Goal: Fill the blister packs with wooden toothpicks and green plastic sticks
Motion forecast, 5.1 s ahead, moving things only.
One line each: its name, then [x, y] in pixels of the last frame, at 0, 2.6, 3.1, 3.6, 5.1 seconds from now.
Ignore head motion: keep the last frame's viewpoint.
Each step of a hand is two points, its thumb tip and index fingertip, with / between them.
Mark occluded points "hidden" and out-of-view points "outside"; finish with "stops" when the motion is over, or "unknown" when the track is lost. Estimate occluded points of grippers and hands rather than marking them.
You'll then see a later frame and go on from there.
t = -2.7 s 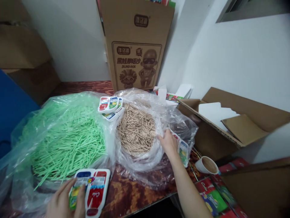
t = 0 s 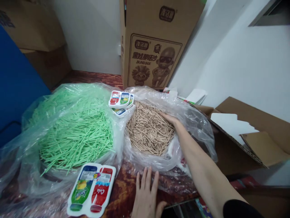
right hand: [159, 112]/[160, 113] [111, 147]/[107, 145] [91, 139]/[90, 138] [80, 147]/[73, 144] [91, 152]/[94, 156]

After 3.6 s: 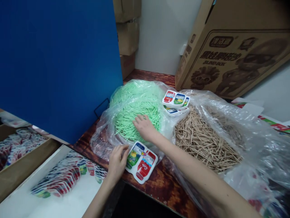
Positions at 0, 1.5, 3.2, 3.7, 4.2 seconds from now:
small bunch of green sticks: hidden [151, 135] [173, 170] stops
left hand: [128, 150]/[130, 149] [149, 118]/[148, 115] unknown
right hand: [139, 127]/[134, 123] [148, 134]/[150, 138] [169, 167]/[164, 166] [168, 169]/[162, 168] [170, 170]/[164, 169]

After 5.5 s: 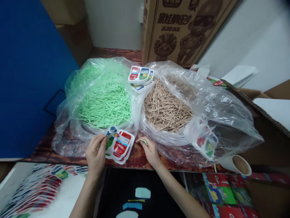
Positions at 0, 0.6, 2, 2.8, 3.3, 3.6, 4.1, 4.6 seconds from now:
cola and lemon printed pouch: [118, 144] [137, 156] [141, 142] [135, 144] [134, 145] stops
clear plastic bag of brown sticks: [187, 112] [187, 112] [187, 112] [180, 115] [186, 113] stops
small bunch of green sticks: [145, 142] [140, 128] hidden hidden hidden hidden hidden hidden
small bunch of brown sticks: hidden hidden hidden hidden hidden hidden [179, 85] [179, 95]
left hand: [106, 139]/[107, 138] [129, 145]/[132, 145] [145, 143]/[143, 142] [140, 143]/[137, 143] [139, 144]/[137, 143] stops
right hand: [140, 141]/[137, 143] [140, 120]/[139, 123] [145, 135]/[152, 143] [196, 95]/[198, 93] [168, 106]/[164, 101] [171, 106]/[167, 104] [177, 89]/[177, 90] [173, 94]/[175, 94]

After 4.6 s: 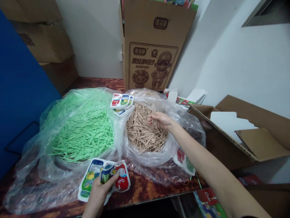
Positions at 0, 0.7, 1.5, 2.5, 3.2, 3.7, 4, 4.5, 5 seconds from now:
cola and lemon printed pouch: [115, 176] [106, 177] [131, 199] [105, 177] [109, 177] [117, 179] [117, 177] [115, 178] [114, 178]
small bunch of brown sticks: [154, 117] [149, 133] hidden [131, 171] [146, 138] [156, 132] [150, 143] [146, 152] [144, 156]
left hand: [120, 174]/[118, 173] [109, 174]/[107, 169] [124, 194]/[130, 194] [108, 176]/[106, 172] [113, 171]/[110, 168] [120, 173]/[118, 169] [120, 172]/[117, 169] [118, 174]/[116, 171] [118, 175]/[116, 171]
right hand: [149, 117]/[151, 117] [142, 136]/[142, 137] [125, 169]/[122, 170] [128, 170]/[125, 171] [142, 139]/[140, 140] [152, 131]/[149, 129] [148, 143]/[143, 141] [144, 152]/[136, 151] [141, 154]/[135, 154]

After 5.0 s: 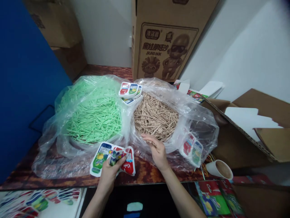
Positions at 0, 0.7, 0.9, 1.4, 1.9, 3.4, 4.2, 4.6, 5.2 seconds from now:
cola and lemon printed pouch: [122, 160] [123, 160] [124, 160] [126, 160] [125, 160] [63, 151] stops
small bunch of brown sticks: [151, 144] [150, 149] [148, 149] [144, 139] [132, 150] hidden hidden hidden hidden
left hand: [126, 158]/[124, 155] [129, 159]/[127, 157] [129, 158]/[128, 158] [129, 159]/[128, 160] [129, 160]/[128, 159] [64, 144]/[63, 145] [80, 153]/[78, 146] [100, 157]/[100, 150] [100, 157]/[101, 151]
right hand: [148, 142]/[142, 141] [146, 147]/[140, 147] [144, 148]/[139, 147] [145, 134]/[143, 135] [132, 147]/[131, 148] [118, 159]/[115, 162] [114, 133]/[114, 132] [109, 135]/[109, 137] [116, 130]/[112, 126]

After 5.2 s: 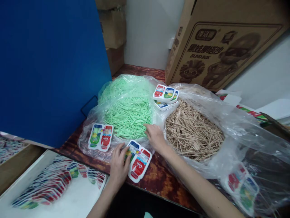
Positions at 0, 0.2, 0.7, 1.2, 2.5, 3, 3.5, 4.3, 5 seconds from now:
small bunch of green sticks: hidden hidden hidden hidden [146, 115] [147, 117] [149, 118] [165, 160] [164, 165]
left hand: [129, 154]/[130, 148] [129, 154]/[130, 148] [129, 154]/[129, 148] [128, 154]/[130, 147] [129, 154]/[130, 148] [128, 154]/[130, 148] [129, 154]/[130, 148] [145, 153]/[146, 144] [129, 151]/[125, 153]
right hand: [146, 131]/[143, 127] [144, 135]/[144, 125] [143, 119]/[139, 114] [137, 120]/[136, 118] [144, 115]/[144, 117] unknown

